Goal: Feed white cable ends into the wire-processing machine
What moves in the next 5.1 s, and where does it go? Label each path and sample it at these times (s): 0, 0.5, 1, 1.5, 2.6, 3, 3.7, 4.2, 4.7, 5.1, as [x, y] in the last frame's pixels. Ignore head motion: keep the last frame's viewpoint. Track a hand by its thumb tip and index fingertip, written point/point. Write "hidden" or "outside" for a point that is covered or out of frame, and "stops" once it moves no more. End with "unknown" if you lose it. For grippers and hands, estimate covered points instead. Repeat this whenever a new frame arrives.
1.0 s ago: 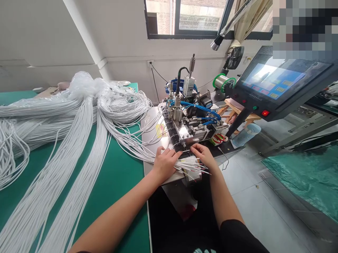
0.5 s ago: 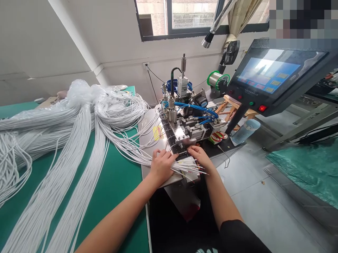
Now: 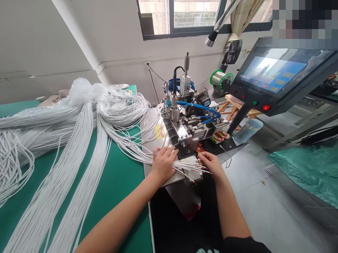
white cable: [192, 158] [190, 156] [187, 155] [185, 151] hidden hidden hidden hidden hidden hidden
white cable: hidden hidden hidden hidden [191, 163] [189, 155] [186, 154] [186, 155] [185, 152] [184, 152]
left hand: [174, 157]/[179, 152] [175, 160]/[183, 155] [171, 161]/[181, 155] [172, 162]/[180, 154] [172, 161]/[178, 155] [175, 161]/[182, 156] [174, 159]/[178, 160] [172, 160]/[179, 159] [172, 162]/[180, 154] [172, 162]/[178, 154]
right hand: [199, 155]/[198, 158] [199, 155]/[198, 156] [195, 150]/[193, 152] [191, 149]/[192, 152] [201, 163]/[200, 163] [195, 152]/[195, 154] [192, 150]/[193, 152] [191, 147]/[191, 151] [190, 149]/[192, 153] [190, 148]/[193, 154]

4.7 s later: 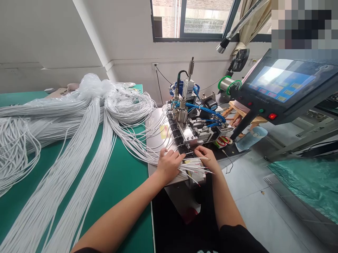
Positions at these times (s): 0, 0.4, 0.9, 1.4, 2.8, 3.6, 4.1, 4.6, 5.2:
white cable: hidden hidden [197, 160] [193, 150] [191, 153] [189, 154] hidden hidden hidden
white cable: hidden hidden hidden hidden hidden hidden [193, 163] [193, 155] [191, 153]
right hand: [195, 151]/[197, 155] [195, 150]/[197, 156] [208, 160]/[207, 162] [206, 147]/[205, 148] [195, 151]/[197, 156] [196, 152]/[198, 157] [200, 165]/[200, 166] [200, 153]/[200, 155] [197, 150]/[197, 154]

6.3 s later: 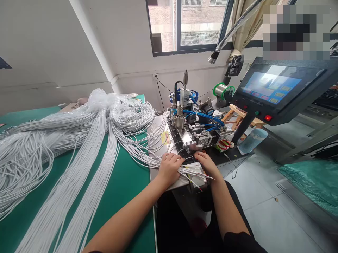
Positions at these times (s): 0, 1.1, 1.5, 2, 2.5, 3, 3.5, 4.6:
white cable: hidden hidden hidden hidden hidden hidden [194, 173] [190, 160]
right hand: [194, 155]/[196, 159] [197, 158]/[198, 162] [194, 154]/[195, 158] [195, 155]/[196, 157] [195, 155]/[197, 159] [194, 155]/[197, 160] [203, 170]/[203, 173] [194, 155]/[195, 159]

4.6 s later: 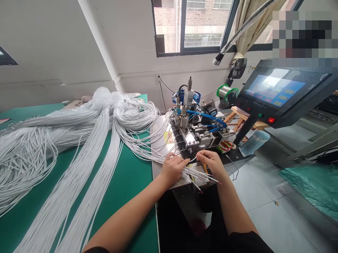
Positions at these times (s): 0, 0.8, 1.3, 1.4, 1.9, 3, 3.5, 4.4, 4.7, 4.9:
white cable: hidden hidden [203, 178] [203, 178] [201, 180] [196, 160] [193, 156] [192, 157] [192, 157] hidden
left hand: [178, 164]/[189, 160] [180, 165]/[188, 158] [181, 164]/[187, 160] [180, 164]/[187, 159] [180, 164]/[190, 160] [185, 165]/[188, 165] [181, 161]/[187, 160] [179, 166]/[187, 159] [180, 166]/[186, 160] [181, 163]/[185, 157]
right hand: [198, 154]/[198, 159] [196, 155]/[199, 160] [211, 175]/[212, 180] [212, 179]/[212, 183] [210, 182]/[211, 188] [202, 157]/[202, 159] [199, 153]/[199, 157] [197, 156]/[199, 160] [197, 156]/[199, 160] [202, 157]/[203, 162]

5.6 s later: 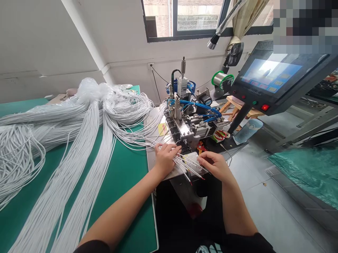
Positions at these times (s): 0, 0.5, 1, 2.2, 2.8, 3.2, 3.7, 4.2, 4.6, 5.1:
bunch of white cables: [181, 162] [180, 162] [183, 171] [183, 164] [181, 164] [182, 163] [182, 165] [180, 164] [182, 167] [182, 166]
white cable: [192, 162] [193, 161] [197, 157] [189, 147] [187, 148] [187, 148] hidden hidden hidden hidden
white cable: hidden hidden hidden hidden hidden hidden hidden [188, 165] [191, 152] [188, 150]
left hand: [179, 150]/[181, 148] [179, 151]/[181, 148] [185, 161]/[190, 156] [176, 154]/[184, 149] [176, 153]/[183, 150] [175, 153]/[182, 150] [176, 152]/[181, 149] [178, 151]/[181, 148] [182, 153]/[184, 151] [181, 152]/[181, 154]
right hand: [199, 159]/[199, 163] [201, 164]/[203, 166] [207, 154]/[206, 153] [193, 146]/[193, 147] [193, 145]/[193, 149] [192, 146]/[194, 150] [198, 147]/[199, 151] [195, 170]/[196, 174] [198, 153]/[198, 157] [194, 147]/[194, 150]

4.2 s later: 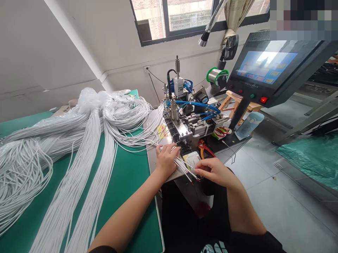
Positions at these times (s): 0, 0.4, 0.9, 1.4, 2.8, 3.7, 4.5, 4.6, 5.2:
white cable: [189, 166] [191, 152] [187, 151] [188, 148] [187, 148] hidden hidden hidden hidden
right hand: [195, 170]/[197, 174] [198, 153]/[198, 157] [192, 147]/[193, 150] [193, 145]/[194, 149] [192, 146]/[196, 150] [237, 162]/[234, 167] [234, 177]/[233, 180] [232, 181]/[231, 186] [198, 213]/[201, 217]

